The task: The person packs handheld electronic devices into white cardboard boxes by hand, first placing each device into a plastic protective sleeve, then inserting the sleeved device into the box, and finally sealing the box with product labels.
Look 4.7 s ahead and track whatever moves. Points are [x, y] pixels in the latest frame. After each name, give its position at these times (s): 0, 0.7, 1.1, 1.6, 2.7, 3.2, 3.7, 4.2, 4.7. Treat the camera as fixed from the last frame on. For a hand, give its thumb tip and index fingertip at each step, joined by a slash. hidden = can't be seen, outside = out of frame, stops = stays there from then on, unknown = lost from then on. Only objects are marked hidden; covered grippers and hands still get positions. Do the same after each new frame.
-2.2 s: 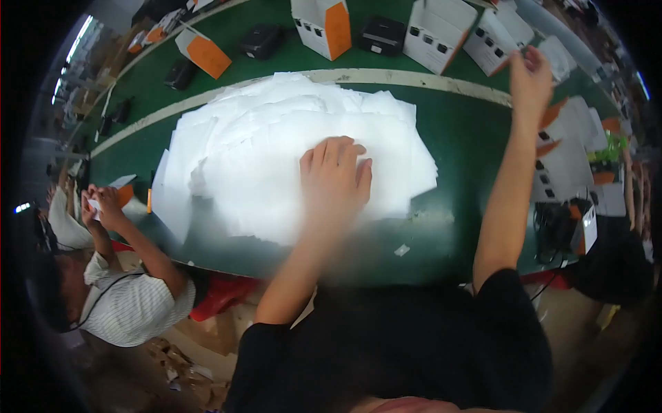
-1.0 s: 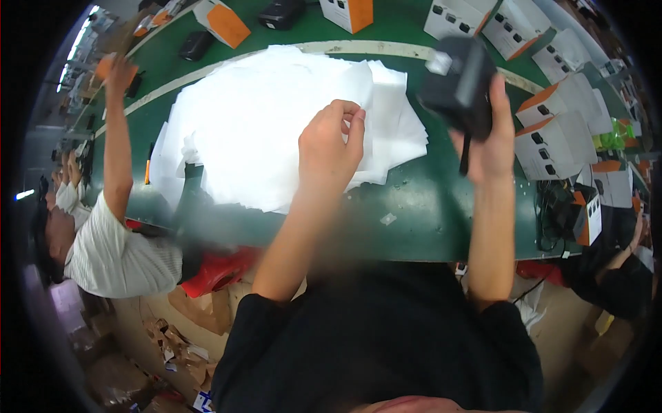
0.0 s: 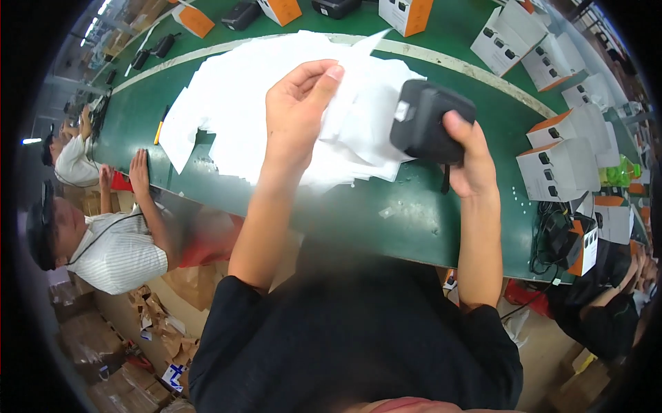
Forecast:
black handheld device: [431, 122] [474, 107] [490, 110] [473, 107] [483, 103] [441, 118] [451, 115] [450, 91] [640, 116]
white plastic sleeve: [357, 103] [417, 109] [347, 74] hidden [385, 109] [394, 120] [421, 103] [451, 81] [628, 114]
left hand: [340, 71]/[343, 69] [404, 131]/[397, 97] [311, 78]/[304, 75] [301, 72]/[278, 68] [374, 127]/[369, 120] [408, 115]/[398, 109] [433, 135]/[428, 129] [448, 76]/[438, 85] unknown
right hand: [450, 112]/[430, 98] [510, 108]/[468, 82] [526, 119]/[487, 88] [508, 107]/[475, 89] [512, 101]/[486, 86] [471, 108]/[439, 95] [440, 103]/[445, 102] [472, 92]/[461, 83] unknown

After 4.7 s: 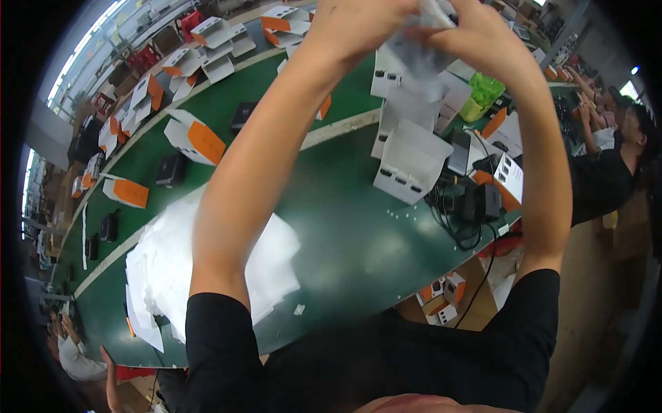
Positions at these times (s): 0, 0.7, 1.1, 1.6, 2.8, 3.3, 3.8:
black handheld device: [244, 117] [244, 117] [244, 117] [273, 111] [284, 226] [279, 217] [262, 203]
white plastic sleeve: [422, 50] [390, 62] hidden hidden hidden hidden hidden
white plastic sleeve: hidden hidden hidden hidden [252, 234] [250, 222] [261, 225]
left hand: outside [382, 64]/[378, 64] [254, 173]/[253, 170] [282, 248]/[266, 247] [257, 247]/[259, 241] [273, 231]/[266, 239] [251, 210]/[241, 239]
right hand: [417, 43]/[429, 9] [399, 72]/[386, 64] [297, 56]/[286, 38] [285, 108]/[280, 115] [269, 236]/[278, 218] [291, 205]/[278, 193] [289, 183]/[291, 174]

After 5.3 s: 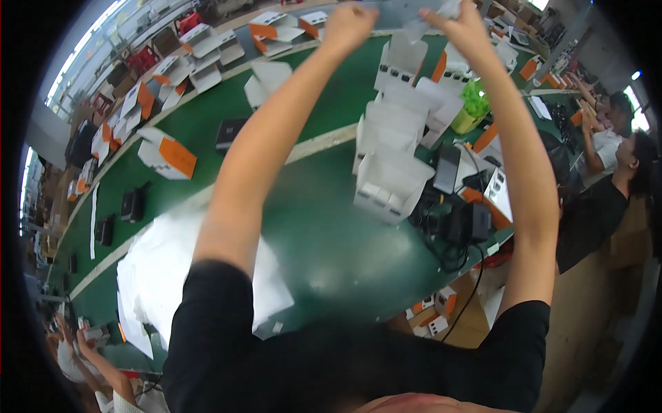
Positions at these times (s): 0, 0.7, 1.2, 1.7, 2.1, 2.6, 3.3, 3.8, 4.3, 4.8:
black handheld device: [401, 14] [377, 47] hidden hidden hidden hidden hidden hidden hidden hidden
black handheld device: [232, 134] [232, 134] [232, 134] [232, 134] [286, 115] [288, 162] [266, 205] [266, 200] [364, 72] hidden
white plastic sleeve: [405, 19] [373, 47] hidden hidden hidden hidden hidden hidden hidden hidden
white plastic sleeve: hidden hidden hidden hidden hidden [243, 275] [219, 262] [227, 224] [346, 114] [363, 55]
left hand: [357, 11]/[348, 16] [358, 60]/[350, 62] [362, 71]/[356, 69] [212, 207]/[217, 205] [238, 284]/[230, 276] [251, 272]/[246, 269] [246, 280]/[251, 274] [205, 236]/[213, 230] outside [339, 53]/[335, 55]
right hand: [410, 8]/outside [393, 61]/[373, 44] [396, 62]/[386, 58] [241, 98]/[219, 90] [270, 132]/[272, 103] [268, 179]/[260, 165] [233, 260]/[245, 228] [249, 229]/[254, 207] [332, 77]/[329, 12] [373, 56]/[366, 40]

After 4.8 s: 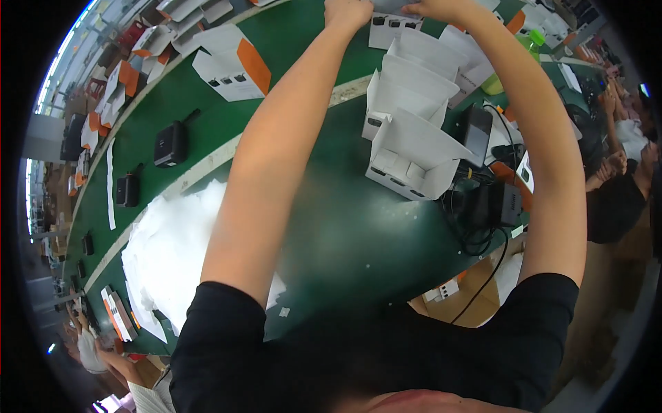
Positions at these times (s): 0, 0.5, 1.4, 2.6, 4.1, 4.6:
black handheld device: [171, 144] [171, 144] [171, 144] [260, 185] [307, 12] [316, 16]
white plastic sleeve: hidden hidden [222, 256] [202, 225] [301, 11] [307, 22]
white and orange cardboard box: [233, 67] [233, 67] [233, 67] [233, 67] [328, 46] [338, 52]
left hand: [362, 2]/[357, 4] [232, 218]/[219, 214] [238, 246]/[236, 239] [228, 237]/[229, 225] [291, 33]/[293, 32] [295, 41]/[296, 41]
right hand: [402, 7]/outside outside [187, 161]/[169, 133] [240, 226]/[248, 195] [320, 7]/outside [318, 18]/outside

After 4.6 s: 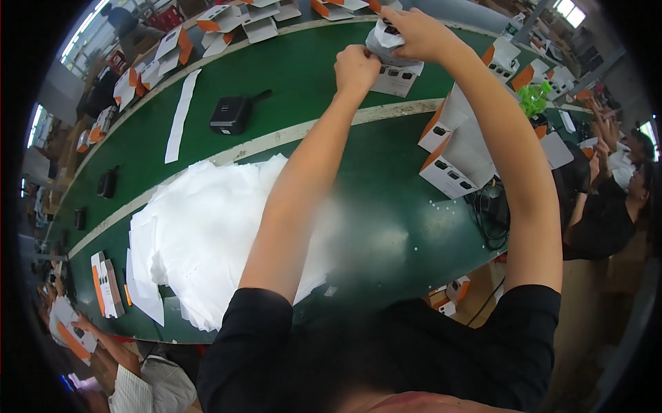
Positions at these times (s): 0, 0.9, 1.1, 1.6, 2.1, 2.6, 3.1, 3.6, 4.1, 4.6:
black handheld device: [231, 114] [231, 114] [231, 114] [296, 136] [363, 163] [378, 151] [339, 210] [336, 187] [516, 184] [460, 171]
white plastic sleeve: hidden hidden hidden hidden [303, 214] [302, 205] [303, 200] [333, 180] [509, 159] [457, 150]
white and orange cardboard box: [457, 165] [457, 165] [457, 165] [457, 165] [457, 165] [457, 165] [457, 165] [457, 165] [457, 165] [434, 198]
white and orange cardboard box: [396, 74] [379, 78] [399, 75] [399, 75] [399, 75] [399, 75] [399, 75] [399, 75] hidden hidden
left hand: [369, 56]/[367, 57] [352, 65]/[346, 68] [309, 162]/[298, 164] [306, 230]/[293, 222] [313, 225]/[306, 225] [303, 214]/[301, 214] [308, 207]/[308, 201] [319, 147]/[328, 147] [438, 144]/[421, 126] [408, 162]/[403, 158]
right hand: [394, 43]/[386, 20] [355, 53]/[348, 46] [264, 79]/[271, 57] [265, 103]/[253, 88] [380, 158]/[366, 146] [404, 143]/[362, 149] [338, 213]/[335, 186] [367, 205]/[354, 164] [485, 184]/[505, 157] [467, 178]/[475, 151]

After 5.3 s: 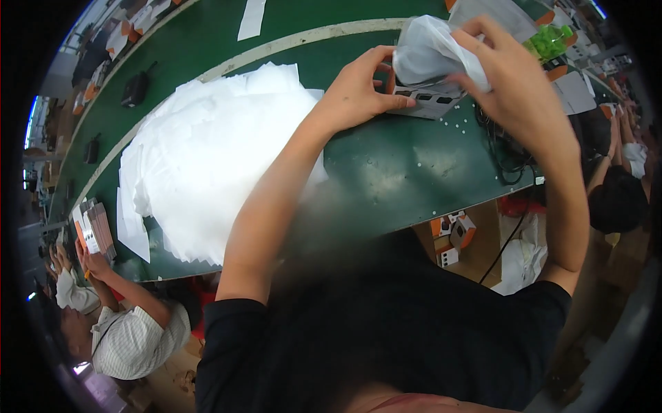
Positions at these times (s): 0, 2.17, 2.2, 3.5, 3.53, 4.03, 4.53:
white plastic sleeve: [432, 54] outside outside hidden hidden hidden hidden
white plastic sleeve: hidden hidden hidden hidden hidden [344, 89] [377, 42]
white and orange cardboard box: [426, 98] outside outside outside stops
left hand: [418, 107]/[403, 58] outside outside [249, 200]/[214, 159] [244, 200]/[211, 157] [278, 185]/[238, 140] [298, 207]/[270, 153]
right hand: [477, 69]/[464, 41] [359, 7]/outside [363, 4]/outside [304, 112]/[291, 85] [305, 111]/[291, 88] [298, 89]/[286, 70] [369, 46]/[367, 25]

